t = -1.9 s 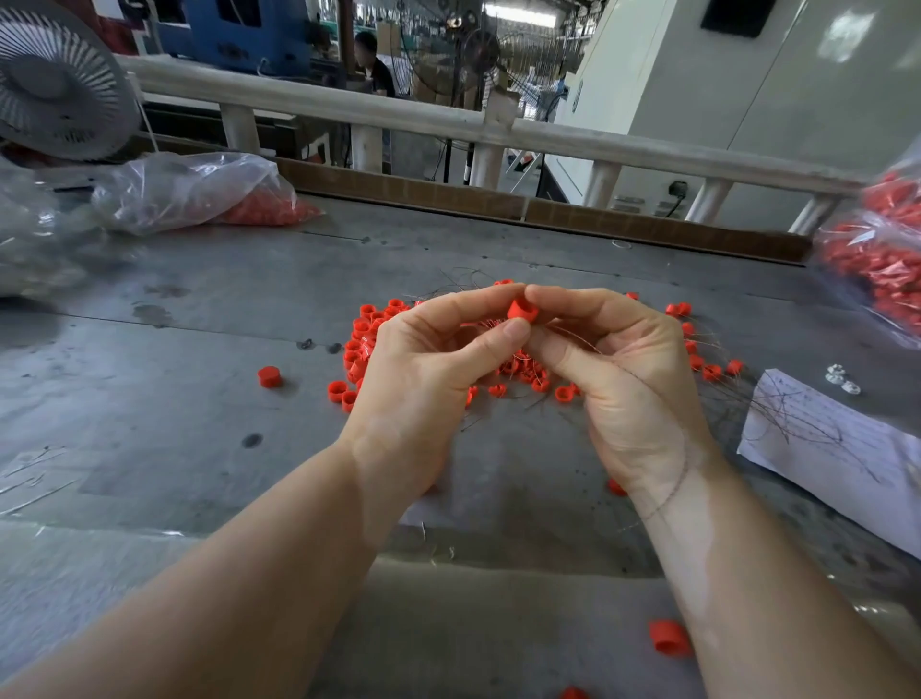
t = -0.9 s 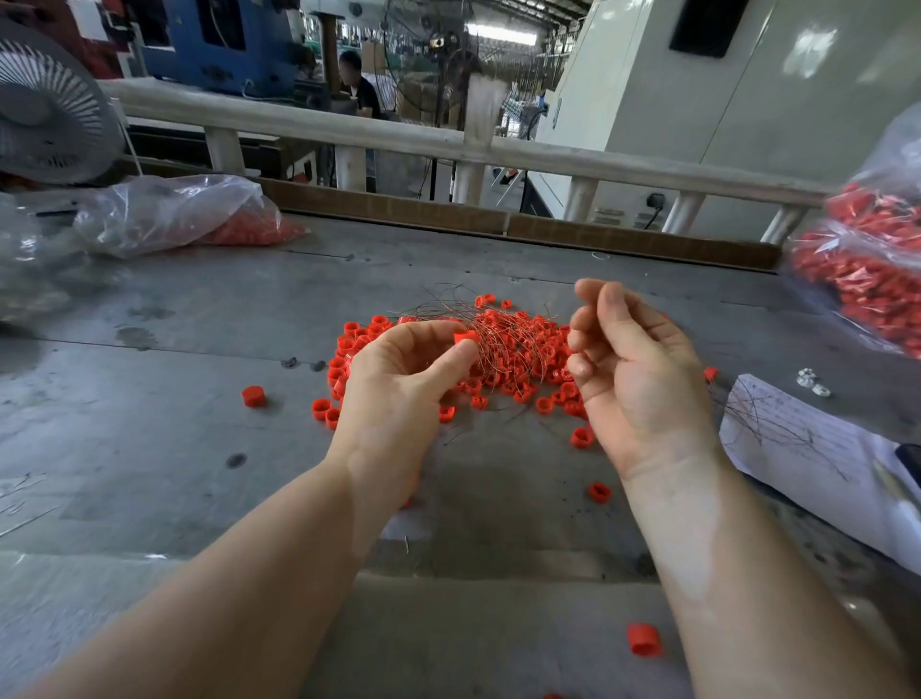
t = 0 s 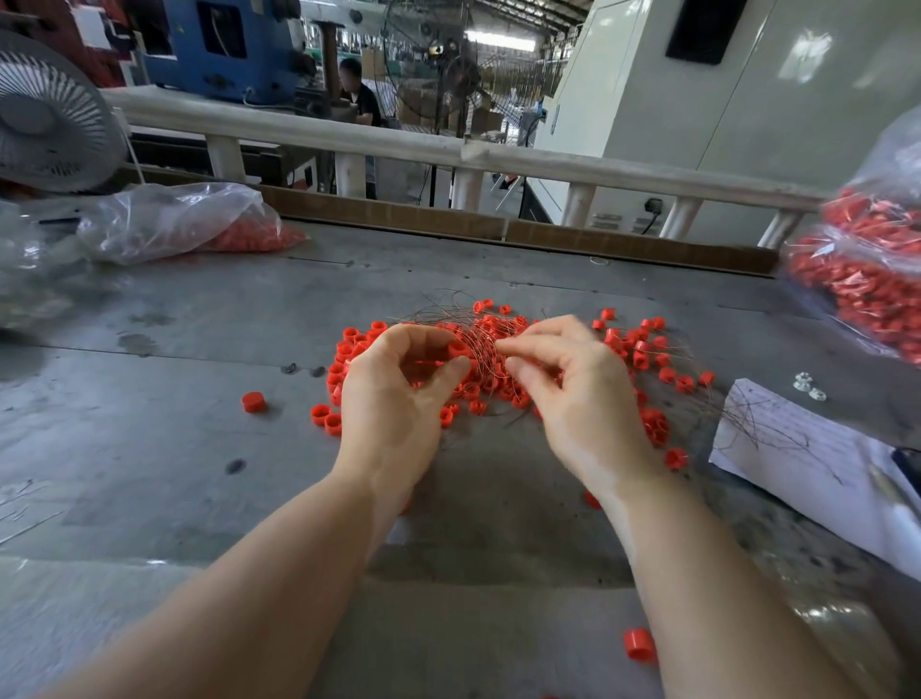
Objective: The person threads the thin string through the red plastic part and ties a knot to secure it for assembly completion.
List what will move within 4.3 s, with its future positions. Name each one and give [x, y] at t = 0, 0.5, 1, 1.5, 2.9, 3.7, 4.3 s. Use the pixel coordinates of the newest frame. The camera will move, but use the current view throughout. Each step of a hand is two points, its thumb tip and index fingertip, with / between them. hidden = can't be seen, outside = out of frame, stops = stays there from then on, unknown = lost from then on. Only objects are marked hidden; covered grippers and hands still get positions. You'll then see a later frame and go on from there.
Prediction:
red plastic cap: [459, 352] [561, 295] hidden hidden hidden hidden hidden
thin brown string: [486, 347] [596, 303] hidden hidden hidden hidden hidden
red plastic cap: [640, 644] [640, 644] [629, 617] hidden [471, 392] [478, 395] [481, 397]
left hand: [469, 356]/[461, 338] [520, 387]/[509, 334] [620, 586]/[641, 547] [591, 503]/[595, 484] [485, 400]/[488, 379] [494, 404]/[496, 383] [502, 403]/[501, 384]
right hand: [507, 356]/[494, 339] [607, 312]/[601, 303] [653, 387]/[637, 352] [628, 369]/[602, 337] [515, 385]/[519, 386] [507, 392]/[504, 379] [505, 393]/[499, 385]

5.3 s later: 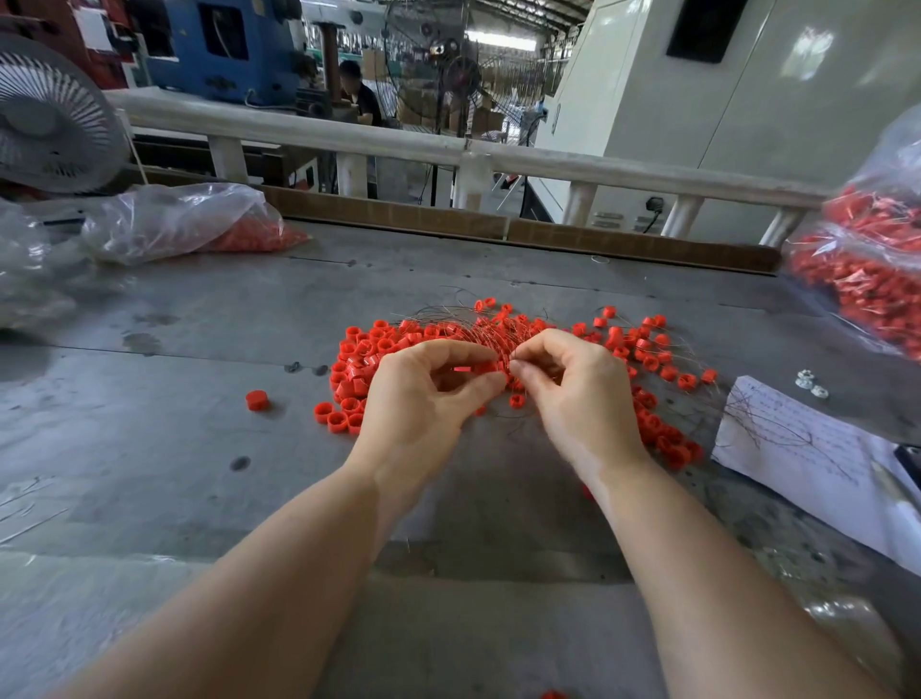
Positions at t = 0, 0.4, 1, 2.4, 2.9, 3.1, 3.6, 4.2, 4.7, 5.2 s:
red plastic cap: [462, 370] hidden hidden [475, 339] [479, 337] [477, 334] [477, 332] stops
thin brown string: [507, 366] [507, 363] [506, 365] [503, 319] [558, 287] [524, 309] [515, 317] [509, 320] [509, 319] [503, 327]
left hand: [507, 376]/[505, 354] [510, 377]/[512, 352] [510, 382]/[513, 352] [480, 351]/[487, 322] [478, 356]/[491, 317] [477, 353]/[490, 317] [489, 355]/[493, 319] [495, 354]/[490, 315] [487, 354]/[489, 312] [483, 350]/[494, 310]
right hand: [513, 361]/[510, 364] [500, 366]/[493, 365] [502, 365]/[488, 360] [535, 309]/[521, 297] [651, 272]/[633, 258] [569, 305]/[556, 289] [521, 322]/[515, 318] [515, 329]/[509, 325] [519, 322]/[513, 319] [503, 329]/[504, 323]

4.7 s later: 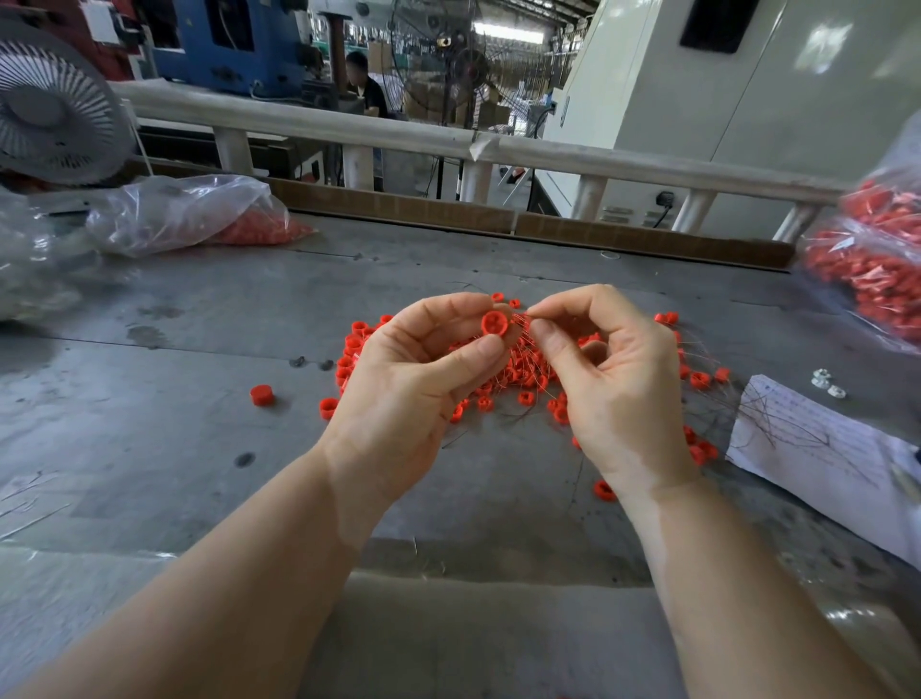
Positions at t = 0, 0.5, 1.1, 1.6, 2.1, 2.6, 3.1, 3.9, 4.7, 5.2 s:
thin brown string: [521, 314] [515, 322] [516, 330] [519, 333] [518, 335] [517, 337] [518, 339] [521, 331] [526, 332] [525, 352]
left hand: [498, 350]/[501, 307] [494, 346]/[506, 304] [497, 348]/[512, 306] [499, 351]/[518, 310] [501, 348]/[503, 302] [498, 347]/[514, 306] [482, 331]/[508, 308] [483, 339]/[510, 303] [492, 343]/[520, 311] [495, 341]/[525, 327]
right hand: [531, 317]/[525, 315] [514, 324]/[516, 318] [512, 332]/[512, 325] [514, 328]/[514, 323] [512, 328]/[512, 325] [515, 336]/[515, 337] [523, 335]/[517, 338] [525, 328]/[520, 327] [524, 342]/[520, 339] [522, 356]/[522, 351]

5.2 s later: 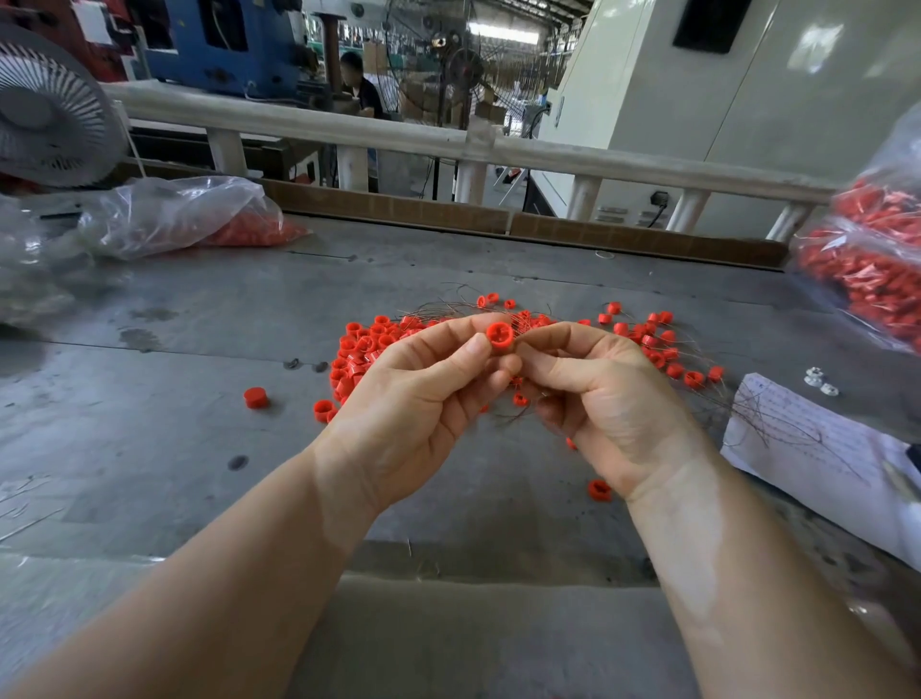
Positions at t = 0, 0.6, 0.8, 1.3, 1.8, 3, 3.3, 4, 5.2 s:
red plastic cap: [499, 334] [494, 335] [492, 337] [475, 341] [473, 361] [498, 354] [499, 389] hidden hidden
thin brown string: [518, 353] [535, 437] [535, 445] [526, 350] hidden [521, 437] [517, 447] [550, 507] [550, 515]
small red plastic insert: hidden hidden hidden hidden [547, 405] [527, 347] [520, 389] [527, 409] hidden
left hand: [487, 342]/[518, 328] [486, 339]/[514, 329] [485, 342]/[510, 331] [471, 344]/[494, 337] [466, 360]/[479, 353] [490, 358]/[506, 344] [495, 393]/[504, 375] [491, 406]/[502, 389] [507, 410]/[510, 405]
right hand: [515, 357]/[515, 352] [504, 357]/[505, 338] [494, 357]/[505, 344] [552, 354]/[553, 348] [536, 405]/[540, 397] [519, 348]/[522, 335] [523, 382]/[518, 382] [534, 394]/[527, 398] [562, 382]/[539, 371]

